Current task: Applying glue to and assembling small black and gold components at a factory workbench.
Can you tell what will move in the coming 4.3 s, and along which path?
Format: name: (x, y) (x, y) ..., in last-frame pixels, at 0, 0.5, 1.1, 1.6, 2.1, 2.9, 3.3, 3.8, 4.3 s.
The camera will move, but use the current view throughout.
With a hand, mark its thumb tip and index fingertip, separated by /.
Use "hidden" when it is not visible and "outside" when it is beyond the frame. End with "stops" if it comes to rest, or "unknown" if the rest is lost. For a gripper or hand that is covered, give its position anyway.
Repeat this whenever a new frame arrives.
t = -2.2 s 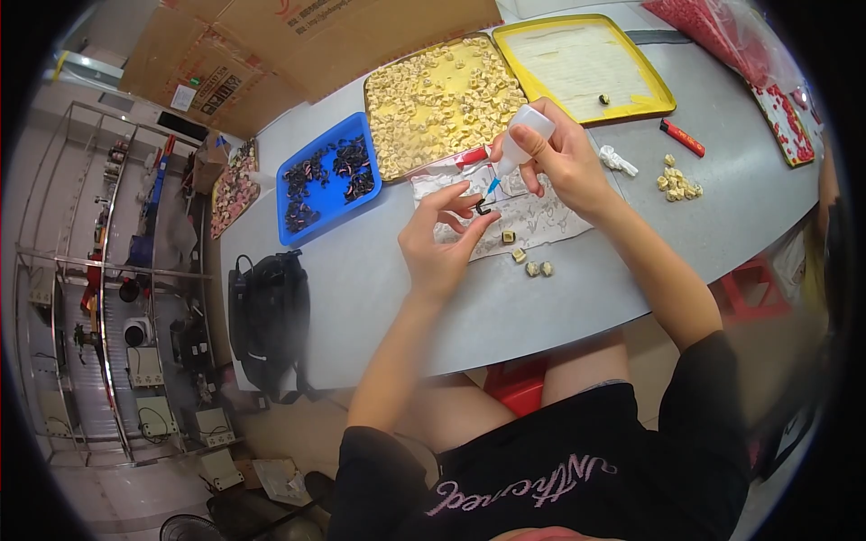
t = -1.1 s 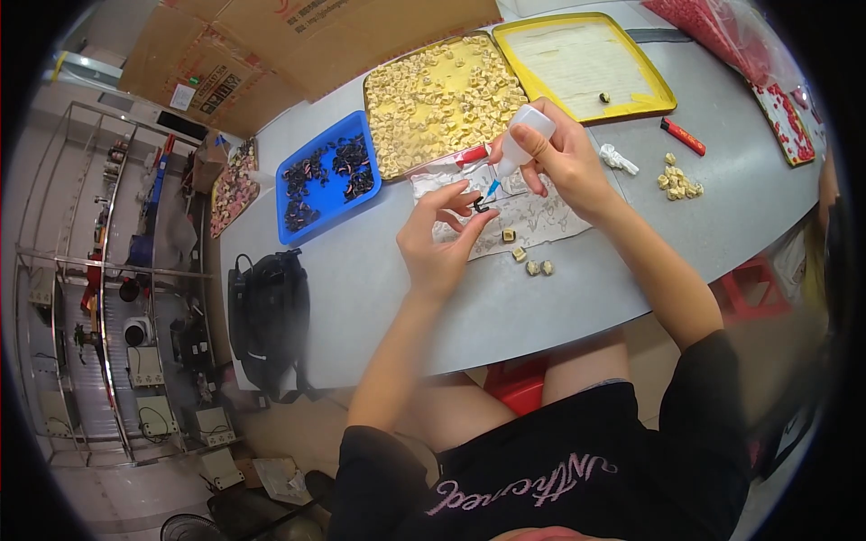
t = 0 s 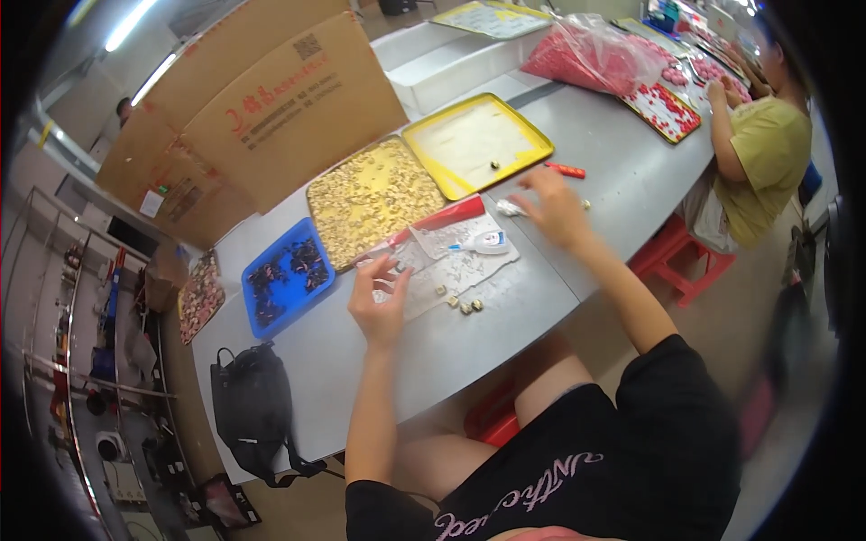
small black curved component: (401, 266) (406, 262) (399, 265) (397, 267) (400, 269) (401, 273) (405, 277) (415, 286) (424, 282)
small gold component: hidden hidden (399, 246) (401, 250) (400, 261) (406, 268) (410, 273) (421, 282) (428, 279)
left hand: (411, 272)/(388, 257) (418, 267)/(397, 253) (412, 268)/(392, 255) (407, 271)/(382, 256) (410, 273)/(382, 256) (409, 276)/(384, 265) (417, 279)/(390, 266) (428, 286)/(393, 272) (433, 283)/(393, 259)
right hand: (515, 202)/(525, 188) (535, 184)/(536, 177) (417, 244)/(409, 238) (413, 254)/(412, 247) (414, 262)/(407, 255) (412, 266)/(403, 256) (416, 267)/(411, 245) (427, 280)/(416, 250) (434, 279)/(419, 248)

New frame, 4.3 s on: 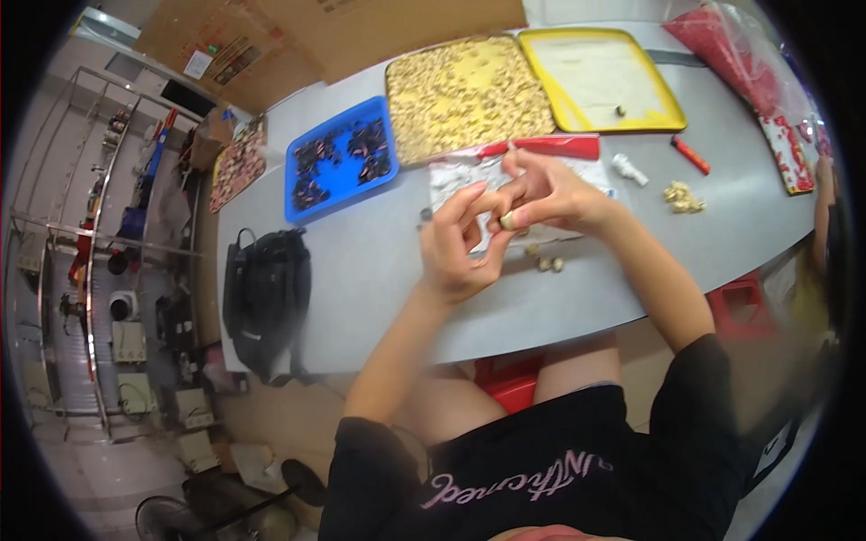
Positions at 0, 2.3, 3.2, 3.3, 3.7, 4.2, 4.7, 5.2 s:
small black curved component: (502, 223) (488, 208) (477, 213) (482, 207) (480, 204) (485, 209) hidden hidden
small gold component: (509, 220) (492, 204) (482, 210) (485, 206) (483, 203) (488, 208) hidden hidden
left hand: (510, 226)/(477, 185) (485, 205)/(469, 198) (474, 210)/(464, 201) (478, 205)/(469, 199) (474, 205)/(469, 201) (480, 207)/(465, 200) (484, 199)/(474, 191) (495, 182)/(485, 174)
right hand: (516, 224)/(508, 178) (497, 217)/(484, 199) (490, 220)/(481, 209) (492, 219)/(483, 205) (489, 216)/(483, 201) (492, 220)/(483, 206) (494, 215)/(484, 196) (504, 192)/(493, 178)

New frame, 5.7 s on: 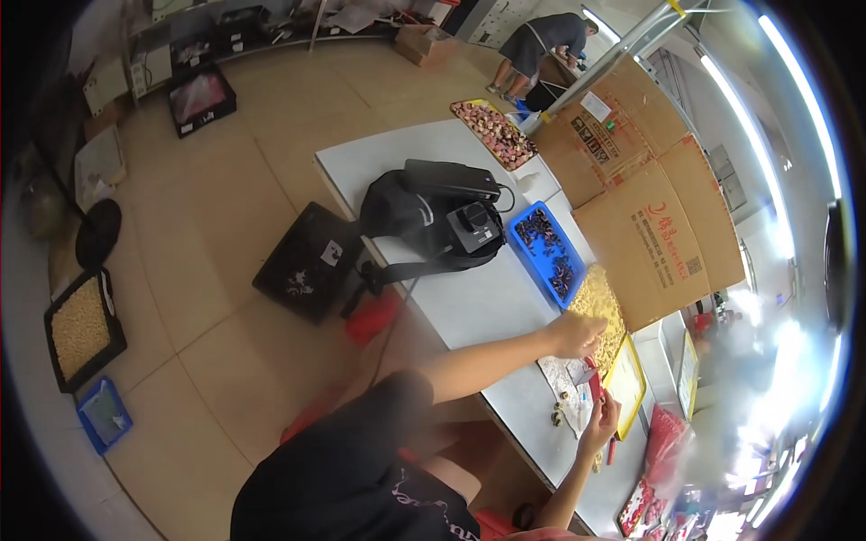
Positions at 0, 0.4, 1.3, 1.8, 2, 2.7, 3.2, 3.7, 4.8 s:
white glue bottle with blue nozzle: (587, 416) (587, 416) (587, 416) (587, 416) (587, 416) (614, 412) (630, 386) (633, 387) (631, 394)
small black curved component: hidden hidden hidden hidden hidden hidden (607, 374) (580, 380) hidden
left hand: (596, 343)/(597, 332) (583, 319)/(582, 311) (540, 337)/(547, 333) (547, 332)/(549, 330) (579, 333)/(580, 329) (602, 348)/(602, 343) (602, 378)/(605, 372) (576, 389)/(582, 381) unknown
right hand: (598, 402)/(605, 392) (575, 422)/(581, 415) (576, 433)/(578, 427) (579, 420)/(593, 413) (585, 426)/(596, 419) (618, 413)/(623, 408) (636, 394)/(628, 375) (639, 393)/(623, 381) (629, 389)/(617, 380)

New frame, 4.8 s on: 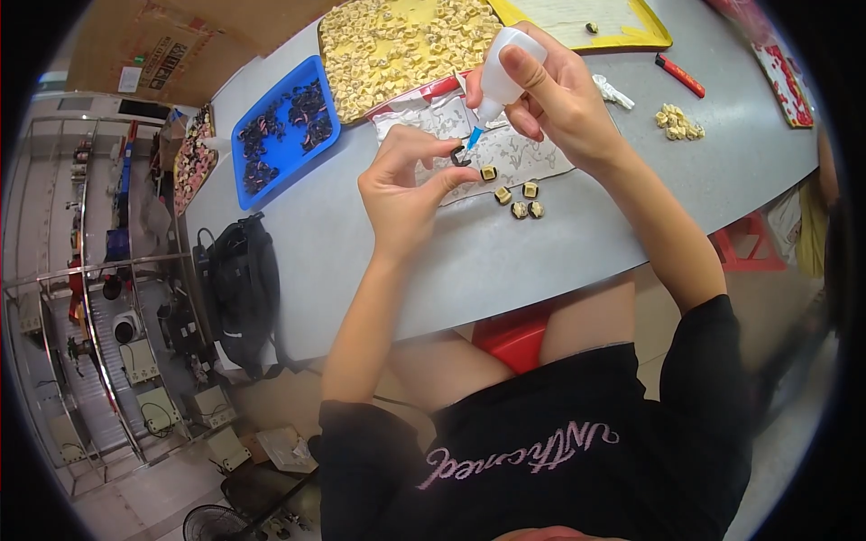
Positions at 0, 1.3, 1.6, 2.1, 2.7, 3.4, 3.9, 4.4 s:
white glue bottle with blue nozzle: (507, 72) (510, 66) (511, 69) (513, 58) (561, 84) (572, 131) stops
small black curved component: hidden hidden (462, 159) (457, 155) (438, 137) (425, 120) (414, 126) (411, 127)
right hand: (508, 50)/(484, 65) (517, 40)/(485, 49) (517, 44)/(486, 47) (520, 30)/(502, 46) (564, 93)/(571, 62) unknown

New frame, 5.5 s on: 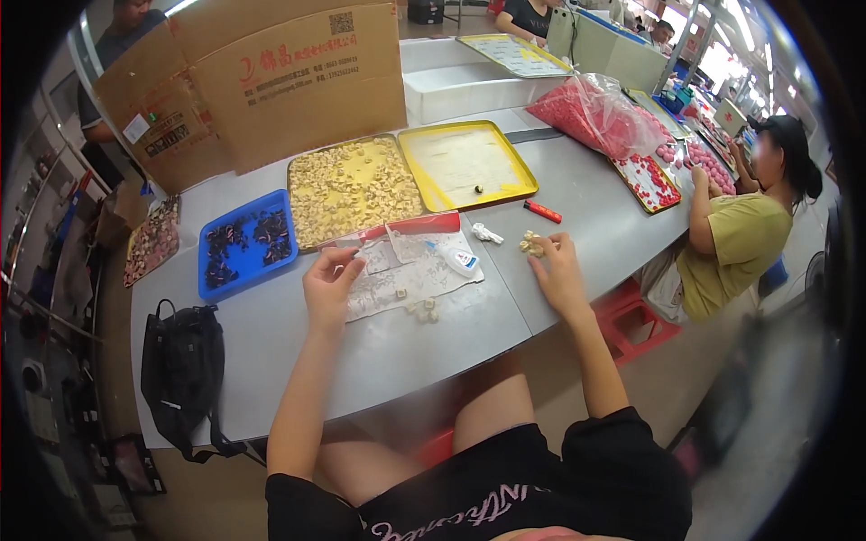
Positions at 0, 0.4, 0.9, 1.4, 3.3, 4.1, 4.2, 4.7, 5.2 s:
small black curved component: (359, 256) (361, 256) (367, 255) (367, 261) (392, 287) (394, 300) stops
small gold component: hidden hidden (538, 240) (416, 207) (397, 284) (399, 298) stops
left hand: (365, 262)/(358, 252) (366, 263)/(359, 254) (374, 264)/(367, 254) (378, 271)/(369, 257) (398, 295)/(386, 277) (395, 307)/(386, 294) stops
right hand: (535, 262)/(539, 244) (533, 256)/(537, 247) (538, 248)/(539, 237) (422, 213)/(423, 206) (404, 281)/(384, 255) (404, 302)/(391, 271) stops

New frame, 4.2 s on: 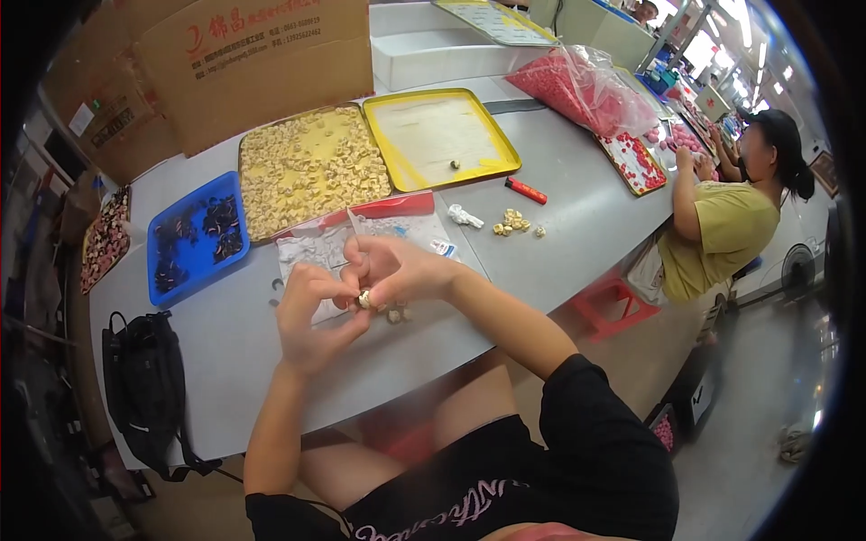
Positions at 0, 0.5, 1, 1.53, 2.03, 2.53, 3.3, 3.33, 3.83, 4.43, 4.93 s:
small black curved component: (359, 300) (355, 300) (358, 302) (346, 292) (335, 277) (337, 275) (340, 271) (341, 271) (342, 277) (350, 264) (349, 270)
small gold component: (365, 298) (361, 297) (364, 300) (353, 289) (337, 274) (343, 273) (344, 268) (345, 268) (346, 276) (353, 260) (352, 267)
left hand: (364, 305)/(353, 295) (359, 303)/(349, 294) (361, 305)/(352, 296) (357, 295)/(341, 283) (343, 279)/(345, 256) (336, 274)/(346, 263) (332, 273)/(347, 262) (332, 273)/(347, 263) (340, 277)/(348, 272) (338, 263)/(354, 251) (341, 277)/(359, 251)
right hand: (372, 303)/(357, 267) (367, 299)/(354, 270) (369, 303)/(353, 273) (353, 279)/(348, 262) (347, 290)/(328, 270) (351, 282)/(336, 267) (345, 284)/(337, 265) (345, 284)/(337, 264) (350, 286)/(338, 273) (352, 273)/(335, 254) (349, 278)/(339, 264)

